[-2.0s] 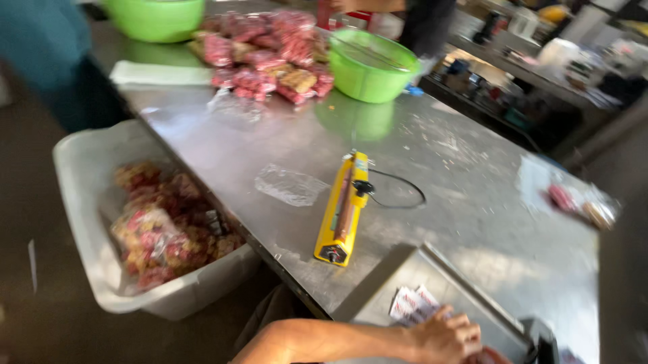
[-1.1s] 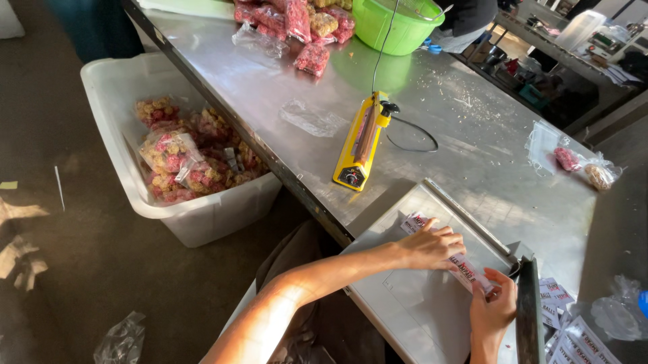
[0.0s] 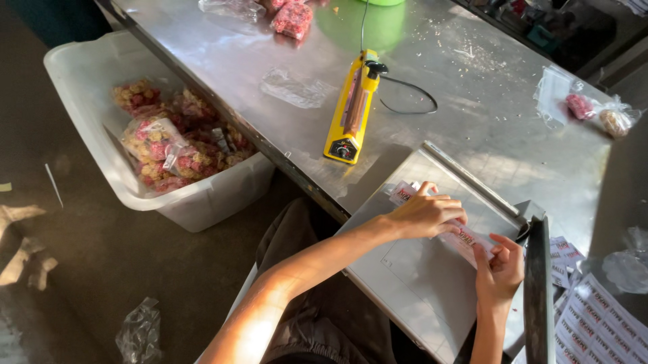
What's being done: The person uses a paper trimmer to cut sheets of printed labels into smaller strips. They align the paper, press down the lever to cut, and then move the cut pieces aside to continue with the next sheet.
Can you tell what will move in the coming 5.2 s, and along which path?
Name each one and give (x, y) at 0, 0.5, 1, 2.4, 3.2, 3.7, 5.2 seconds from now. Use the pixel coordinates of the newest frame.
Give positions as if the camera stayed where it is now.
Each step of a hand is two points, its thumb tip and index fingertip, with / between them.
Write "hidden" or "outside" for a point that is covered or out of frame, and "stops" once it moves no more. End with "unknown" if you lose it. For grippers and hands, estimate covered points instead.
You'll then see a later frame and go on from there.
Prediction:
printed label strip: hidden hidden (447, 233) (438, 282) (443, 269) (452, 277) (461, 274)
printed label strip: hidden hidden (449, 241) (431, 289) (442, 285) (452, 295) (447, 293)
printed label strip: (461, 233) (468, 221) (462, 213) (466, 205) stops
left hand: (459, 232)/(460, 223) (467, 223)/(467, 216) (464, 218)/(461, 211) (458, 256)/(463, 246) (436, 284)/(458, 276) (436, 295)/(457, 293) (443, 344)/(474, 302)
right hand: (476, 245)/(493, 235) (487, 245)/(499, 237) (481, 243)/(497, 234) (468, 305)/(484, 295) (480, 318)/(500, 307) (488, 317)/(502, 311) (502, 314)/(512, 320)

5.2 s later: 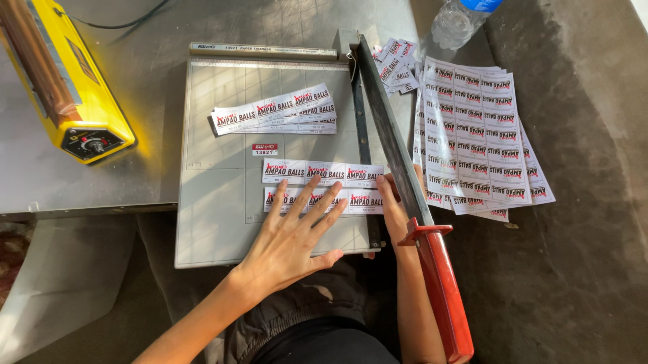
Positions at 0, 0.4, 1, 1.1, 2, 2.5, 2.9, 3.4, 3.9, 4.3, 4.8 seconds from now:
trimmer blade arm with red handle: (417, 209) (417, 209) (417, 209) (417, 209) (417, 209) (411, 210) (405, 221) (401, 225) (399, 225) (398, 225) (386, 225)
printed label strip: (324, 173) (326, 175) (326, 174) (326, 174) (341, 155) (344, 135) (343, 126) (343, 124) (345, 124) (345, 124) (331, 125)
printed label strip: (324, 201) (326, 202) (326, 201) (326, 201) (341, 179) (345, 157) (345, 148) (345, 147) (347, 146) (347, 147) (333, 148)
left hand: (342, 255)/(345, 198) (341, 255)/(344, 198) (340, 255)/(344, 199) (341, 255)/(344, 199) (345, 222)/(347, 170) (351, 195)/(352, 149) (354, 186)/(352, 141) stops
right hand: (380, 178)/(390, 176) (384, 179)/(390, 175) (384, 180)/(390, 174) (383, 180)/(389, 175) (406, 158)/(417, 146) (469, 338)/(454, 321) (392, 342)/(410, 330) (390, 335)/(406, 327) (384, 325)/(401, 327) (383, 323)/(401, 326) (364, 315)/(384, 321)

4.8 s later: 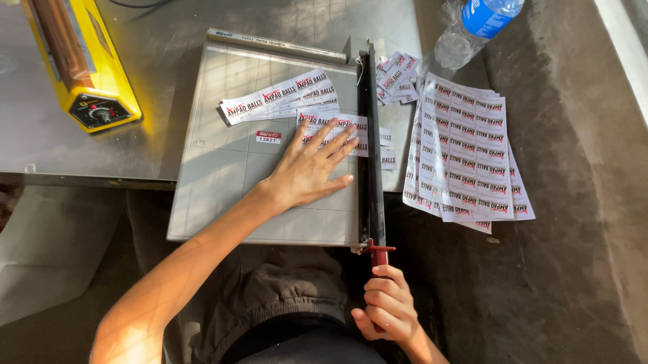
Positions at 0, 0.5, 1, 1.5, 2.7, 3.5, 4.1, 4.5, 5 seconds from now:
trimmer blade arm with red handle: (378, 220) (417, 191) stops
printed label strip: (333, 123) (334, 115) (331, 120) (332, 115) (364, 117) stops
printed label strip: (333, 145) (337, 139) (333, 140) (333, 135) (365, 137) stops
left hand: (350, 179)/(355, 138) (357, 175)/(359, 131) (354, 173)/(355, 129) (354, 172)/(356, 127) (354, 172)/(349, 122) stops
right hand: (352, 303)/(371, 310) (410, 267)/(438, 198) (395, 158)/(403, 147) (367, 121)/(372, 122) (401, 123)/(405, 129) (458, 150)/(442, 150) (360, 157)/(366, 139) stops

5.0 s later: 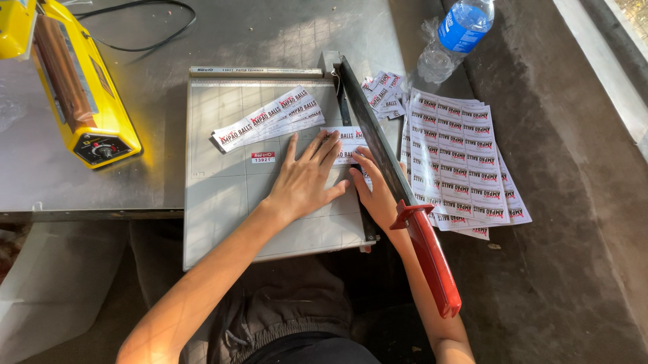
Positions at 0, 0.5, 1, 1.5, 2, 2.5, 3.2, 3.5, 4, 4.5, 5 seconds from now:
trimmer blade arm with red handle: (403, 195) (403, 195) (403, 195) (404, 194) (390, 210) (389, 211) (380, 215) (410, 190) stops
small cut labels: (381, 174) (381, 174) (381, 174) (381, 174) (381, 174) (381, 174) (381, 174) (381, 174) (381, 170) (381, 169) (377, 158)
left hand: (344, 187)/(336, 140) (344, 186)/(336, 140) (344, 187)/(337, 141) (344, 184)/(335, 140) (346, 182)/(337, 143) (345, 183)/(337, 142) (344, 183)/(337, 142) (347, 182)/(339, 138) (351, 181)/(346, 140) stops
right hand: (352, 172)/(355, 155) (352, 172)/(355, 155) (354, 173)/(357, 156) (453, 322)/(431, 288) (399, 315)/(398, 312) (397, 308)/(392, 311) (385, 310)/(384, 313) (493, 293)/(466, 288) (369, 143)/(376, 147) (381, 142)/(387, 135) (381, 158)/(392, 132)

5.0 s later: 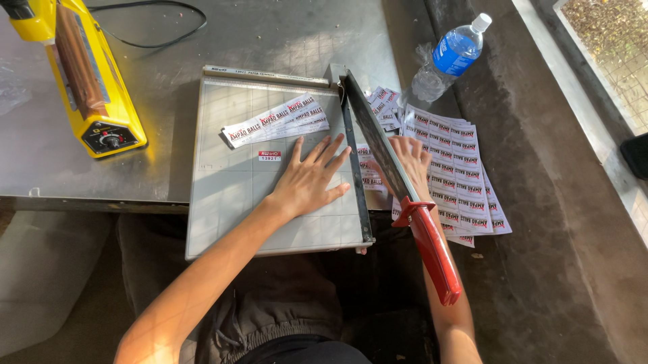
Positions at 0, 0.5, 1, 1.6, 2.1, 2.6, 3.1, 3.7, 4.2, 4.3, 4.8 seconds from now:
printed label strip: (270, 119) (270, 119) (275, 118) (326, 158) (324, 160) (324, 160) (325, 155) (324, 149) (325, 147) (325, 148) (330, 147)
printed label strip: (283, 123) (283, 123) (289, 123) (330, 167) (329, 174) (330, 181) (333, 174) (335, 168) (336, 163) stops
printed label strip: (287, 131) (287, 131) (291, 131) (327, 175) (325, 187) (324, 194) (325, 191) (323, 184) stops
small cut labels: (371, 167) (384, 113) (379, 98) stops
left hand: (348, 187)/(347, 146) (347, 184)/(346, 145) (299, 142)/(281, 115) (330, 172)/(325, 152) (319, 164)/(326, 157) (334, 176)/(324, 159) (338, 190)/(334, 158) (332, 173)/(328, 165) (331, 175)/(331, 159) (331, 173)/(332, 158) (329, 181)/(331, 176)
right hand: (373, 168)/(384, 144) (377, 131)/(384, 94) (379, 125)/(383, 103) (357, 157)/(362, 162) (364, 166)/(373, 151) (360, 171)/(366, 161) (365, 151)/(369, 142) (356, 164)/(361, 151) (363, 155)/(367, 147) (363, 150)/(368, 145) (367, 155)/(365, 146)

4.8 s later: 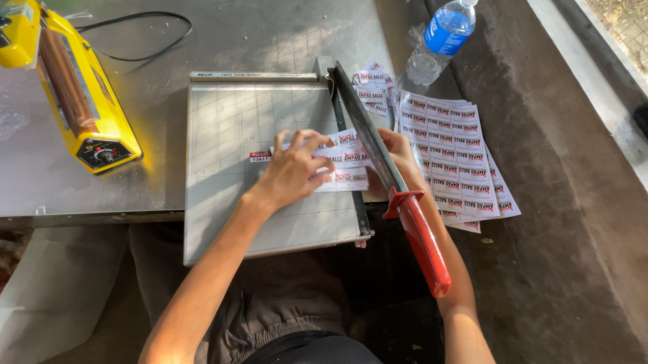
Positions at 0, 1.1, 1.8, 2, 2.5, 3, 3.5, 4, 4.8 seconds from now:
printed label strip: (322, 143) (336, 138) stops
printed label strip: (314, 181) (265, 175) stops
left hand: (325, 177)/(327, 172) (338, 153)/(334, 148) stops
right hand: (363, 148)/(362, 139) (371, 155)/(370, 145) (371, 152)/(371, 143) (372, 153)/(370, 144) (372, 152)/(371, 144) (406, 149)/(405, 141) (387, 180)/(395, 170) (427, 188)/(423, 189) (448, 285)/(432, 259)

